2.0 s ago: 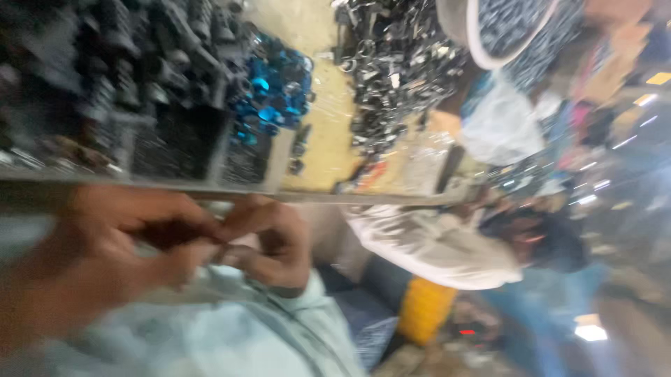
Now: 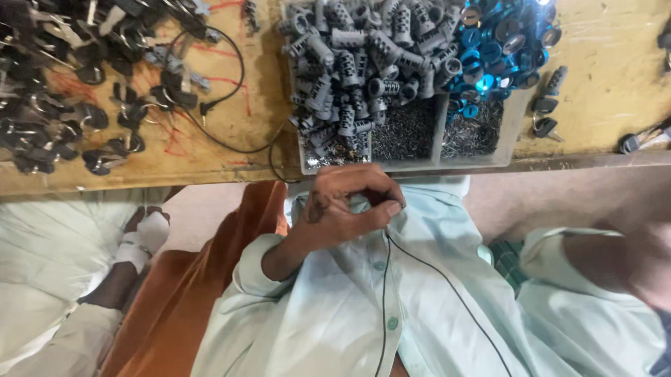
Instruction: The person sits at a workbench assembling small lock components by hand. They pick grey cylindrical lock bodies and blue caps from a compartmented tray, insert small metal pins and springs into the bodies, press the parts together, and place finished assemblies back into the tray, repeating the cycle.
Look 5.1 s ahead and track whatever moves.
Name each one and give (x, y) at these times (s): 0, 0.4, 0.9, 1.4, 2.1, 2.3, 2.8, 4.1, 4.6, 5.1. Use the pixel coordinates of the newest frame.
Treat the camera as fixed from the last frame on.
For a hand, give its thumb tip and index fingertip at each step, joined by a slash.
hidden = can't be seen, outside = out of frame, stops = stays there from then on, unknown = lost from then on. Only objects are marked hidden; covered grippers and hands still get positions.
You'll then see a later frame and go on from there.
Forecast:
grey cylindrical lock body: hidden hidden hidden hidden hidden hidden hidden (418, 176) (415, 186) (423, 198)
left hand: (394, 207)/(396, 202) (409, 194)/(410, 192) (401, 189)/(405, 184) (404, 181)/(408, 179) (404, 204)/(405, 198) (403, 204)/(403, 199) (404, 202)/(404, 196) (406, 182)/(396, 180) (411, 190)/(413, 172) (415, 199)/(418, 185)
right hand: (578, 159)/(620, 146) (432, 202)/(436, 168) (475, 153)/(486, 144) (453, 147)/(461, 135) (393, 131)/(401, 112) (389, 126)/(399, 109) (389, 127)/(401, 106) (441, 171)/(420, 163) (418, 191)/(427, 163) (487, 137)/(483, 129)

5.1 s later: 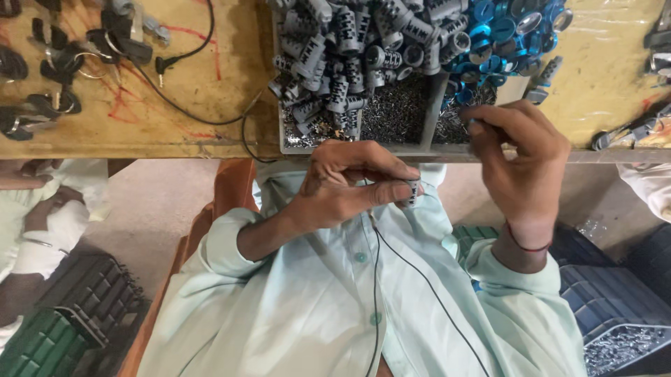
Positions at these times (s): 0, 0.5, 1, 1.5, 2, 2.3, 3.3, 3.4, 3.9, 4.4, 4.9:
black keys on a ring with lock cylinder: (539, 92) (539, 92) (539, 92) (539, 92) (583, 126) (469, 178) (456, 154) (455, 155) (437, 152) (523, 79) hidden
grey cylindrical lock body: (411, 192) (421, 174) (424, 173) (424, 183) (424, 194) (425, 189) (414, 177) (413, 176) (410, 175) hidden hidden
blue metal cap: (474, 123) (432, 176) (433, 170) (426, 195) (437, 194) (434, 190) (425, 168) (424, 174) (423, 175) hidden hidden
left hand: (403, 192)/(407, 177) (404, 184)/(410, 177) (411, 189)/(412, 183) (425, 204)/(435, 177) (431, 201)/(438, 179) (427, 199)/(433, 178) (415, 178)/(429, 150) (416, 187)/(428, 158) (415, 182)/(419, 159) (381, 202)/(378, 194) (324, 149)/(327, 133)
right hand: (476, 128)/(473, 120) (440, 187)/(434, 166) (443, 173)/(453, 165) (444, 190)/(448, 158) (553, 147)/(583, 136) (462, 184)/(524, 180) (454, 169)/(494, 168) (454, 172)/(496, 170) (410, 197)/(473, 171) (487, 133)/(496, 101) (409, 130)/(417, 121)

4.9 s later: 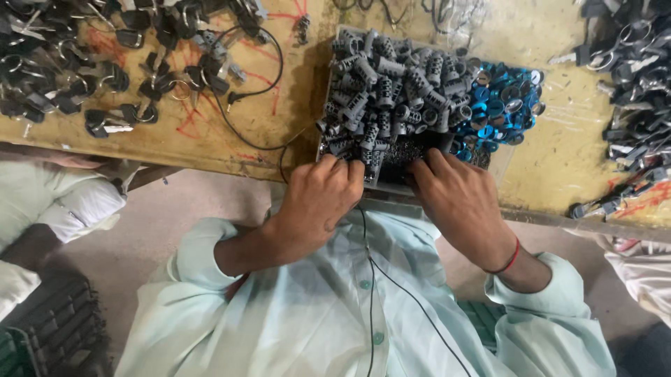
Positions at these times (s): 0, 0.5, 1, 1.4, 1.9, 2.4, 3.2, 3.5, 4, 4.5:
left hand: (343, 189)/(348, 176) (342, 182)/(344, 178) (376, 197)/(376, 183) (399, 191)/(397, 177) (407, 192)/(413, 178) (412, 202)/(420, 190) (411, 205)/(420, 191) (410, 206)/(423, 190) (411, 210)/(413, 195) (406, 216)/(409, 206)
right hand: (416, 184)/(423, 177) (414, 181)/(418, 169) (407, 179)/(415, 172) (424, 187)/(428, 179) (422, 206)/(427, 198) (425, 210)/(427, 203) (426, 218)/(430, 208) (425, 218)/(430, 210) (420, 218)/(429, 209) (463, 192)/(471, 185)

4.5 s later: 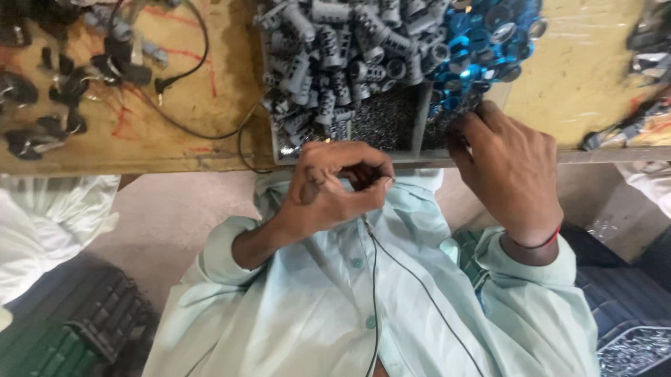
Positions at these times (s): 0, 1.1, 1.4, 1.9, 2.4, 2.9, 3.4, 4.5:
left hand: (388, 184)/(390, 172) (404, 181)/(404, 173) (398, 189)/(402, 184) (394, 184)/(400, 177) (389, 196)/(393, 186) (384, 217)/(389, 210) (404, 251)/(405, 242) (376, 200)/(381, 192)
right hand: (453, 141)/(462, 132) (418, 199)/(427, 189) (417, 201)/(424, 192) (415, 193)/(420, 185) (398, 199)/(411, 189) (401, 185)/(407, 167) (363, 148)/(377, 130) (398, 183)/(401, 156)

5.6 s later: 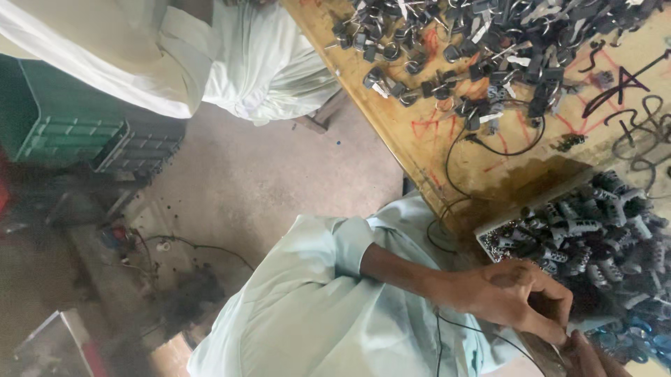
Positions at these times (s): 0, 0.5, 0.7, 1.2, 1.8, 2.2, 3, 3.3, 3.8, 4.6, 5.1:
grey cylindrical lock body: hidden hidden hidden hidden hidden hidden hidden hidden (514, 344) (503, 355) (494, 375)
blue metal cap: hidden hidden hidden hidden hidden hidden (527, 353) (526, 355) (524, 358) (513, 364) outside
left hand: (552, 340)/(543, 337) (544, 375)/(566, 367) (522, 358)/(549, 359) (513, 346)/(542, 357) (549, 347)/(566, 350) (534, 350)/(569, 356) (521, 357)/(535, 356) (519, 368)/(564, 365) (518, 362)/(557, 360) (502, 352)/(542, 359) outside
right hand: (561, 336)/(566, 314) outside outside (600, 371)/(618, 363) (606, 328)/(608, 328) (607, 361)/(604, 357) (535, 367)/(545, 360) (524, 367)/(544, 349) outside outside outside

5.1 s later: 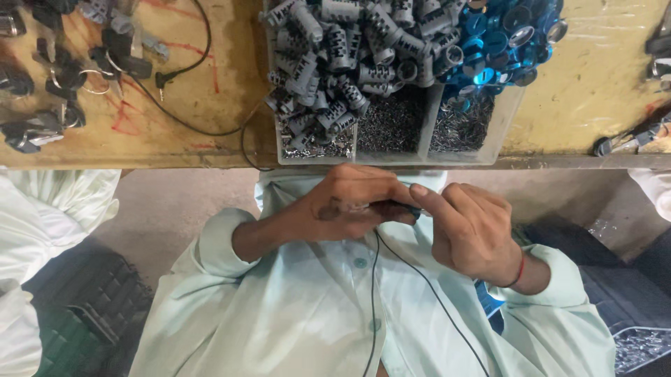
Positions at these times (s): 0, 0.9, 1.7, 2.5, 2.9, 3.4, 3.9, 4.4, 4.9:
grey cylindrical lock body: (403, 210) (545, 88) stops
blue metal cap: (415, 213) (548, 101) stops
black-headed keys: (427, 213) (555, 113) stops
left hand: (400, 220)/(415, 205) (311, 172)/(322, 161) (378, 165)/(378, 153) (394, 178)/(408, 171) (394, 180)/(407, 165) (396, 183)/(406, 171) (388, 184)/(392, 173) (385, 176)/(388, 163) (393, 187)/(396, 174)
right hand: (440, 201)/(426, 178) (400, 146)/(411, 137) (409, 147)/(413, 140) (414, 170)/(407, 168) (417, 176)/(406, 172) (413, 176)/(407, 175) (406, 178)/(409, 145) (404, 166)/(419, 157) (418, 177)/(416, 154)

